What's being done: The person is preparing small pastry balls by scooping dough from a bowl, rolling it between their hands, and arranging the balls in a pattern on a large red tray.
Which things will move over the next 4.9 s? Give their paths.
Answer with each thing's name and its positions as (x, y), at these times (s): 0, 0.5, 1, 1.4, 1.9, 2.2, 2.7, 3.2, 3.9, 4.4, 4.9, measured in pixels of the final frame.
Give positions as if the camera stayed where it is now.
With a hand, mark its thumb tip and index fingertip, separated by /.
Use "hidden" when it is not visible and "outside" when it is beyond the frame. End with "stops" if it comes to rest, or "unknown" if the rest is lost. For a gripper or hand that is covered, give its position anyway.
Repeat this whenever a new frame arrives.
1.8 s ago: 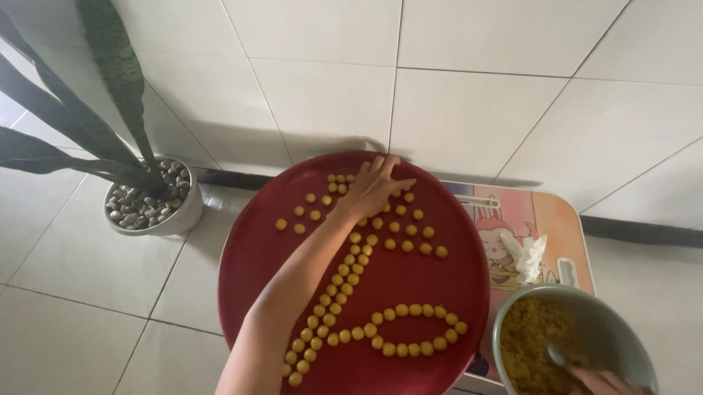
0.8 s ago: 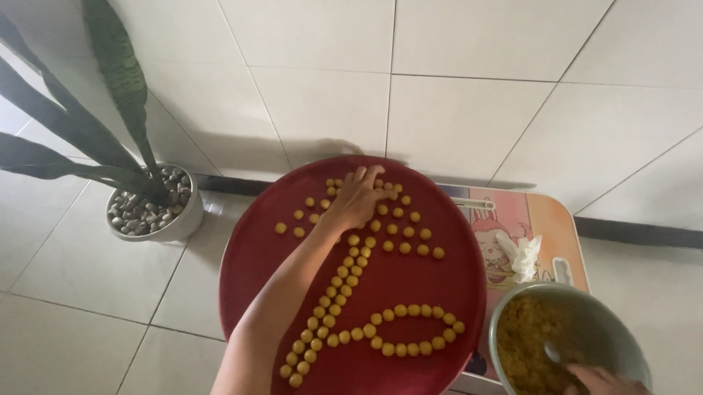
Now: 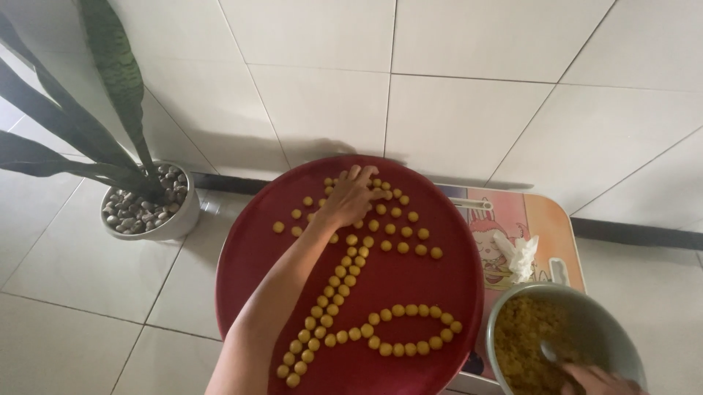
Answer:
left hand: (362, 196)/(388, 196) (386, 199)/(397, 191) (390, 197)/(388, 191) (388, 195)/(384, 189) (389, 193)/(384, 188) (381, 192)/(379, 182) (363, 187)/(362, 185) (356, 194)/(356, 190) (362, 195)/(357, 188) (350, 188)/(345, 177) (357, 180)/(352, 178)
right hand: (562, 386)/(562, 363) (563, 384)/(559, 364) (438, 223)/(439, 219) (400, 198)/(401, 193) (397, 197)/(403, 190) (401, 193)/(403, 186) (384, 189)/(385, 187) (371, 184)/(379, 188) (377, 188)/(381, 186) (373, 176)/(371, 174) (370, 178)/(370, 176)

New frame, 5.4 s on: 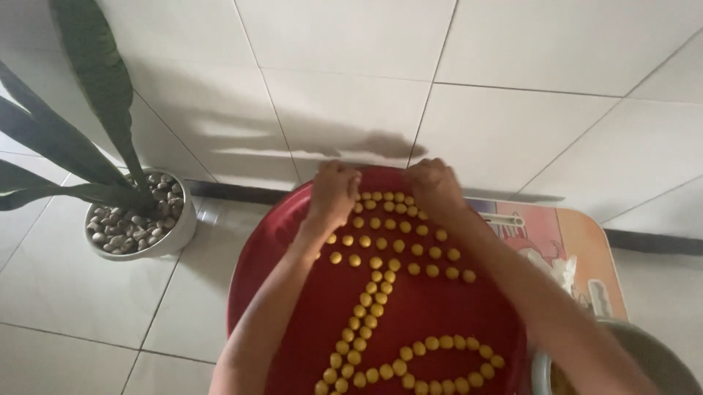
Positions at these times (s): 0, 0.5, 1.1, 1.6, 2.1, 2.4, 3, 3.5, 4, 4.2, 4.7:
left hand: (359, 180)/(357, 179) (451, 358)/(465, 346) outside outside/(579, 385) outside/(572, 383) outside/(567, 381) outside/(568, 384) outside/(567, 385) outside/(630, 366) (644, 384)/(679, 385) (618, 349)/(660, 363)
right hand: (410, 180)/(405, 182) (616, 374)/(614, 362) outside outside outside outside outside outside outside outside outside

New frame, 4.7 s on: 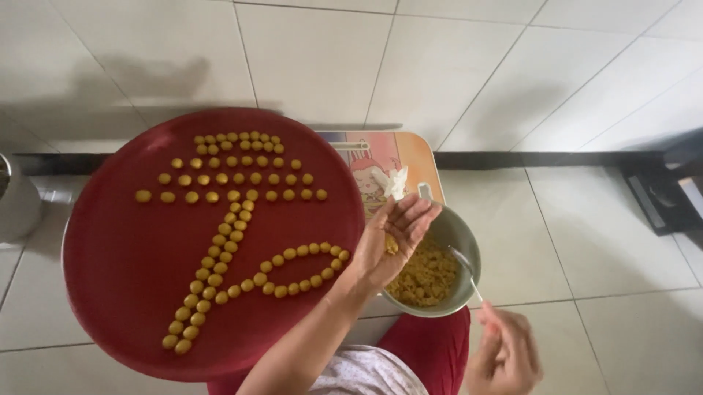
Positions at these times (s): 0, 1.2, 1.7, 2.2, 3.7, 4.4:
left hand: (393, 195)/(416, 197) (381, 205)/(419, 211) (395, 208)/(429, 226) (387, 204)/(425, 209) (403, 212)/(434, 184) (399, 192)/(430, 164)
right hand: (495, 322)/(485, 307) (390, 254)/(394, 243) (387, 265)/(386, 260) (398, 263)/(396, 242) (483, 233)/(466, 158) (436, 203)/(454, 154)

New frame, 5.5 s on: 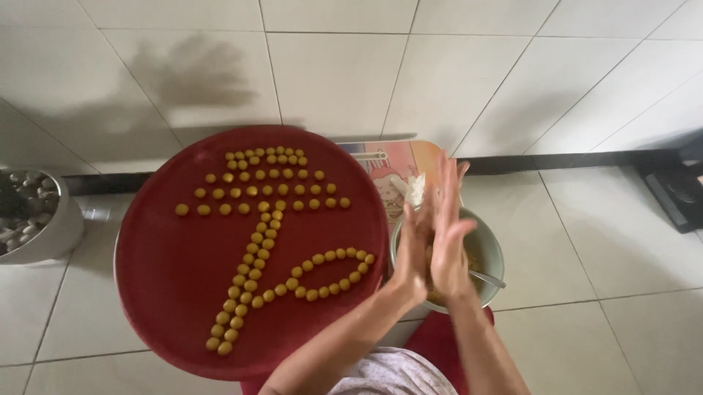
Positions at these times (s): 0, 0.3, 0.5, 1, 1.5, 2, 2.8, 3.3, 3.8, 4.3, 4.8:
yellow dough ball: hidden (429, 244) (423, 239) (429, 247) (435, 257) (431, 260) hidden hidden hidden hidden (453, 258)
left hand: (403, 191)/(436, 176) (408, 209)/(447, 200) (409, 204)/(450, 191) (425, 212)/(465, 210) (431, 209)/(476, 207) (415, 205)/(461, 204) (417, 205)/(458, 207) (438, 210)/(487, 214) (435, 208)/(474, 196) (430, 198)/(458, 185) (417, 211)/(472, 197)
right hand: (438, 197)/(455, 147) (486, 211)/(445, 164) (425, 247)/(425, 218) (433, 238)/(422, 239) (438, 266)/(436, 240) (432, 261)/(428, 250) (422, 271)/(424, 244) (435, 267)/(428, 264) (442, 233)/(423, 200) (513, 231)/(479, 161) (533, 220)/(489, 155)

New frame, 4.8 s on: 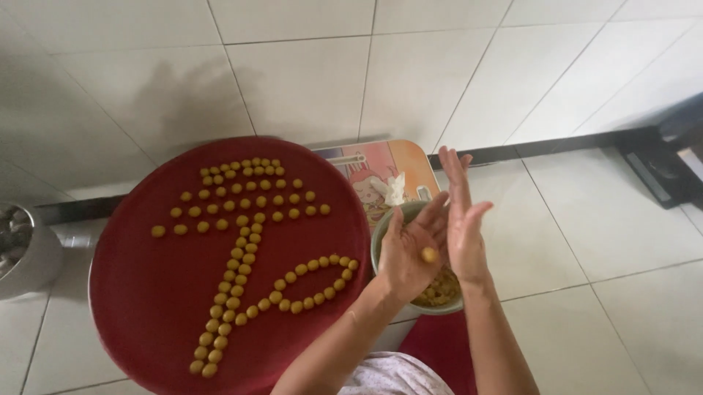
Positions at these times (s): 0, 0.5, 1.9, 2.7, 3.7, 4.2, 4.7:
yellow dough ball: (429, 255) hidden (231, 161) hidden hidden hidden hidden
left hand: (390, 209)/(443, 191) (366, 198)/(406, 177) (213, 179)/(219, 166) (212, 183)/(215, 178) (216, 180)/(208, 168) (196, 175)/(188, 169) (196, 173)/(207, 165)
right hand: (496, 212)/(451, 148) (450, 214)/(415, 155) (229, 163)/(226, 153) (241, 165)/(238, 164) (245, 166)/(243, 164) (257, 143)/(254, 136) (277, 147)/(270, 145)

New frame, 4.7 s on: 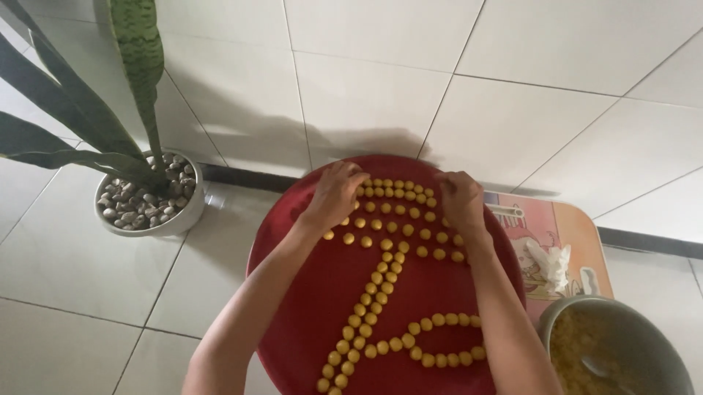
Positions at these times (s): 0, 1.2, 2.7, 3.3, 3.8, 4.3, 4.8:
left hand: (357, 188)/(367, 182) (378, 224)/(381, 206) (388, 211)/(393, 194) (395, 216)/(402, 201) (408, 218)/(414, 207) (415, 223)/(422, 211) (422, 224)/(426, 214)
right hand: (440, 184)/(435, 179) (436, 243)/(422, 216) (422, 218)/(398, 200) (433, 237)/(418, 210) (451, 231)/(436, 219) (439, 238)/(435, 195) (450, 251)/(441, 219)

